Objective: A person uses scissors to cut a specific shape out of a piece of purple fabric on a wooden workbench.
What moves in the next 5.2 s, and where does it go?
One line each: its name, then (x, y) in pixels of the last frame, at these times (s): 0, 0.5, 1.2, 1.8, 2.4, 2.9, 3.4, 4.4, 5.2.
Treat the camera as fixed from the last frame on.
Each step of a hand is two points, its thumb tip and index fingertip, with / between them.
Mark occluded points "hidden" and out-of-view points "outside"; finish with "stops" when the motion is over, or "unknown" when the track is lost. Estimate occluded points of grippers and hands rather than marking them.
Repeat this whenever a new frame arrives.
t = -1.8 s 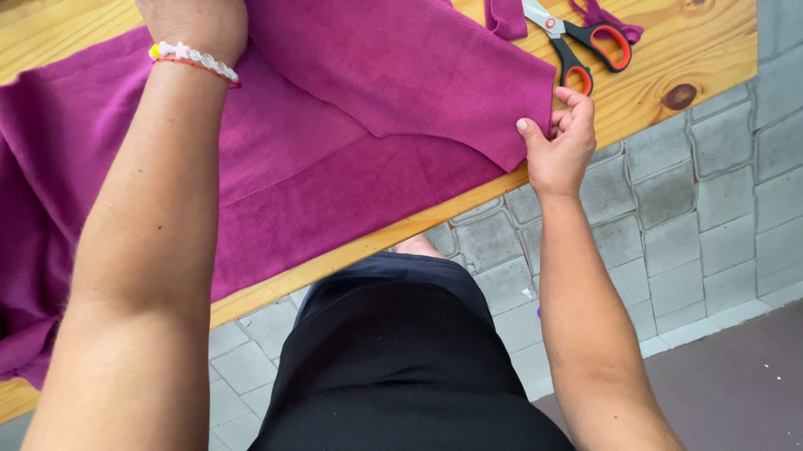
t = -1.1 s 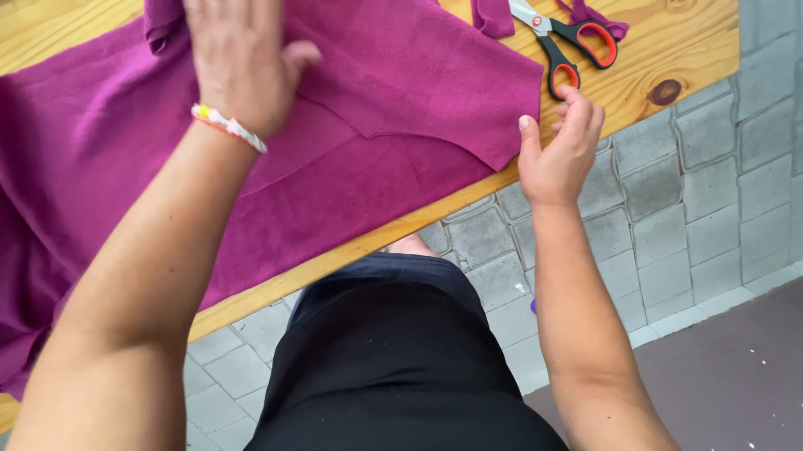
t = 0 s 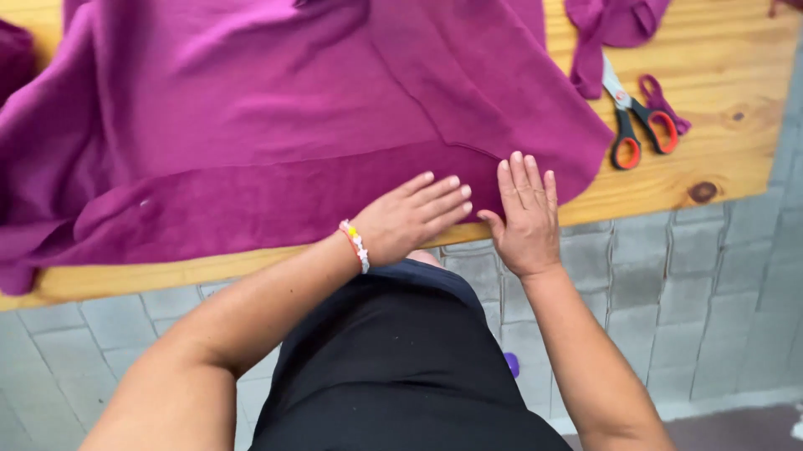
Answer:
black and red scissors: (627, 108) (627, 108) (627, 108) (627, 108) (627, 108) (624, 109) (636, 267) (571, 247) (579, 238)
large purple fabric sheet: (263, 138) (284, 135) (281, 141) (277, 139) (303, 152) (303, 152) (303, 152) (376, 178) (382, 178)
left hand: (438, 237)/(470, 207) (200, 183)/(177, 151) (170, 167)/(156, 170) (222, 240)/(184, 166) (290, 244)/(254, 162) (520, 266)/(547, 191) (521, 258)/(556, 204) (526, 244)/(541, 221) (524, 249)/(540, 220)
right hand: (475, 214)/(501, 164) (441, 177)/(435, 152) (413, 153)/(417, 152) (362, 231)/(362, 159) (525, 171)/(530, 142) (627, 158)/(652, 132) (638, 311)/(635, 283) (569, 281)/(574, 269) (577, 271)/(589, 260)

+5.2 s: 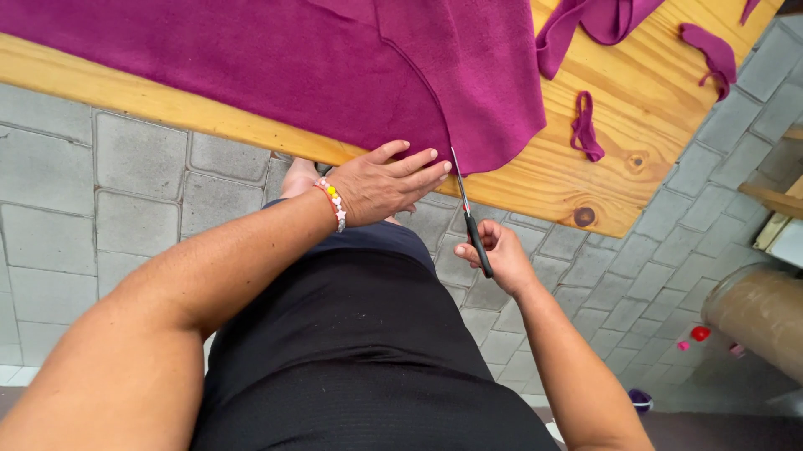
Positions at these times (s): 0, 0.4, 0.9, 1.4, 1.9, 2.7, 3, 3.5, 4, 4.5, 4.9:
black and red scissors: (469, 217) (467, 215) (465, 212) (468, 212) (470, 213) (468, 205) (468, 205) (470, 199) (470, 193) (472, 182) (475, 177)
large purple fabric sheet: (289, 63) (287, 63) (291, 62) (293, 67) (294, 67) (296, 65) (299, 64) (306, 62) (312, 60) (317, 58) (320, 57)
right hand: (454, 249)/(468, 243) (451, 250)/(464, 243) (450, 247)/(460, 239) (454, 249)/(466, 240) (457, 247)/(470, 241) (454, 241)/(468, 235) (455, 239)/(471, 239) (454, 233)/(469, 232) (453, 227)/(469, 228) (460, 219)/(476, 219) (463, 216)/(480, 216)

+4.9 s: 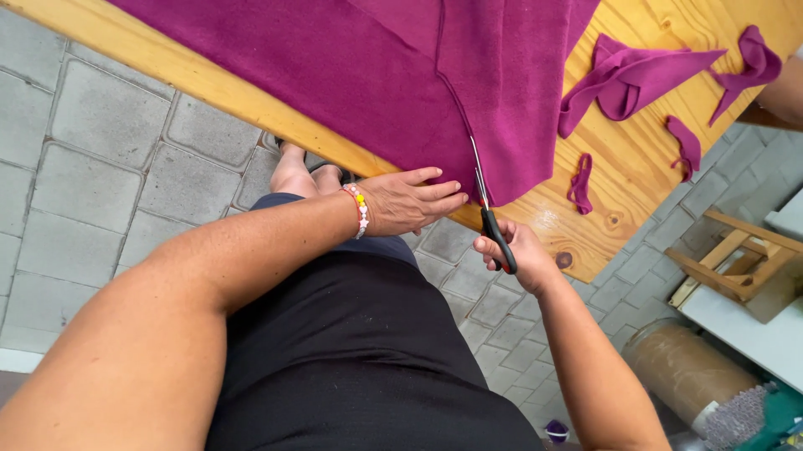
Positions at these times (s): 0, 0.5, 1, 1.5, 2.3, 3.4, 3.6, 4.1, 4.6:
black and red scissors: (487, 209) (490, 201) (492, 193) (494, 182) (496, 166) (496, 145) (494, 140) (492, 133) (493, 132)
large purple fabric sheet: (354, 65) (356, 61) (358, 58) (355, 58) (354, 57) (353, 51) (352, 52) (351, 49) (350, 46)
right hand: (469, 243)/(482, 245) (473, 235)/(490, 237) (475, 228)/(496, 232) (479, 218)/(500, 218) (484, 203)/(506, 204) (489, 189)/(512, 184) (485, 184)/(510, 177) (485, 178)/(512, 171) (488, 176)/(516, 170)

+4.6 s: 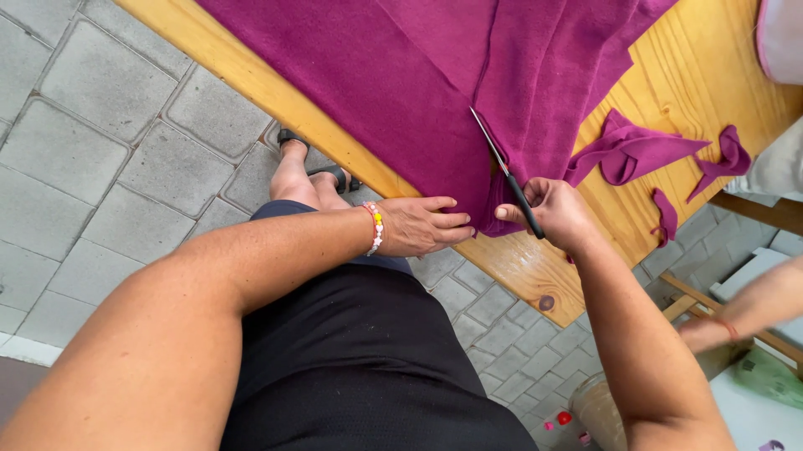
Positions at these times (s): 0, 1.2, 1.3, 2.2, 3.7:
black and red scissors: (509, 177) (502, 169) (501, 164) (502, 157) (497, 152)
large purple fabric sheet: (389, 73) (387, 67) (387, 68) (385, 61) (386, 57)
right hand: (498, 216)/(524, 215) (488, 208)/(514, 209) (488, 205)/(512, 206) (488, 198)/(514, 198) (481, 191)/(508, 194)

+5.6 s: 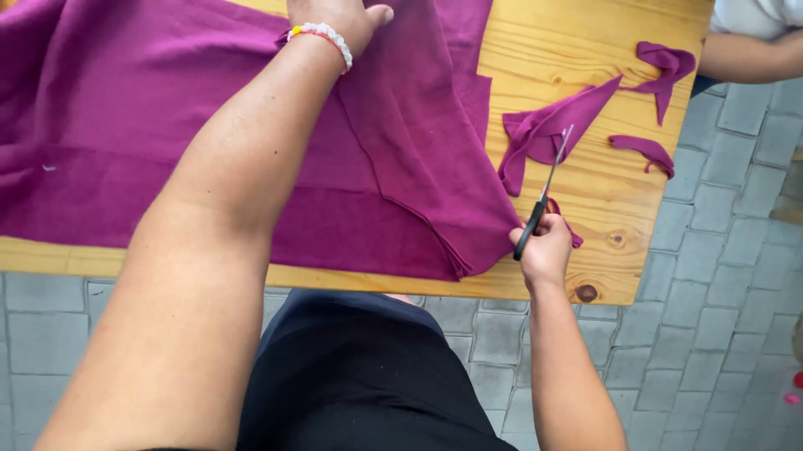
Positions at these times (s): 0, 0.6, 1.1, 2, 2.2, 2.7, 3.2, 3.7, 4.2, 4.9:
black and red scissors: (542, 203) (679, 136) (614, 186) (535, 245) (519, 236) (478, 206) (452, 195) (452, 191) (451, 190) (442, 190)
large purple fabric sheet: (157, 132) (157, 132) (157, 132) (362, 172) (373, 163) (373, 159) (368, 151) (364, 149) (360, 146) (357, 146)
purple fabric pattern piece: (414, 125) (464, 66) hidden hidden hidden hidden hidden hidden outside outside
right hand: (514, 233)/(525, 221) (597, 184)/(622, 170) unknown

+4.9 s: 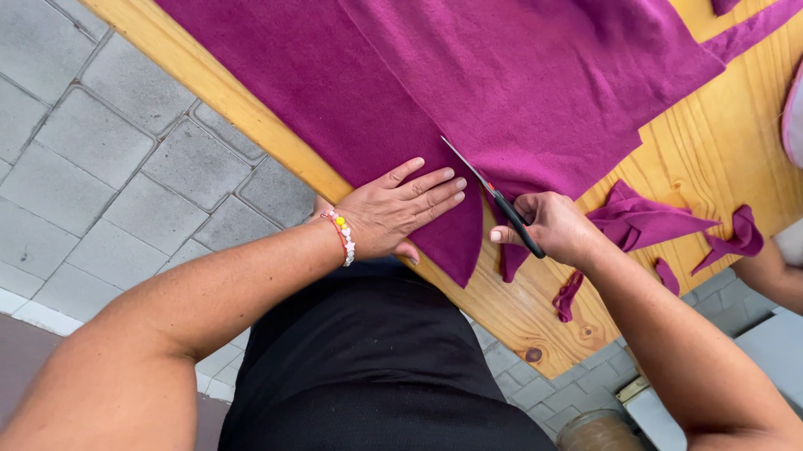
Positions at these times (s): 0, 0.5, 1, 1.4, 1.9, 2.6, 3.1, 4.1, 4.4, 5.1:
black and red scissors: (496, 194) (495, 192) (490, 186) (487, 182) (486, 180) (480, 174) (476, 168) (467, 158) stops
large purple fabric sheet: (458, 85) (457, 85) (454, 85) (454, 80) (451, 75) (452, 75) (449, 73) (447, 70) stops
right hand: (494, 240)/(516, 236) (494, 238)/(515, 236) (492, 233)/(514, 230) (488, 230)/(509, 227) (487, 226)/(508, 222) (479, 222)/(499, 220) (471, 215)/(493, 215) (461, 209)/(481, 207) stops

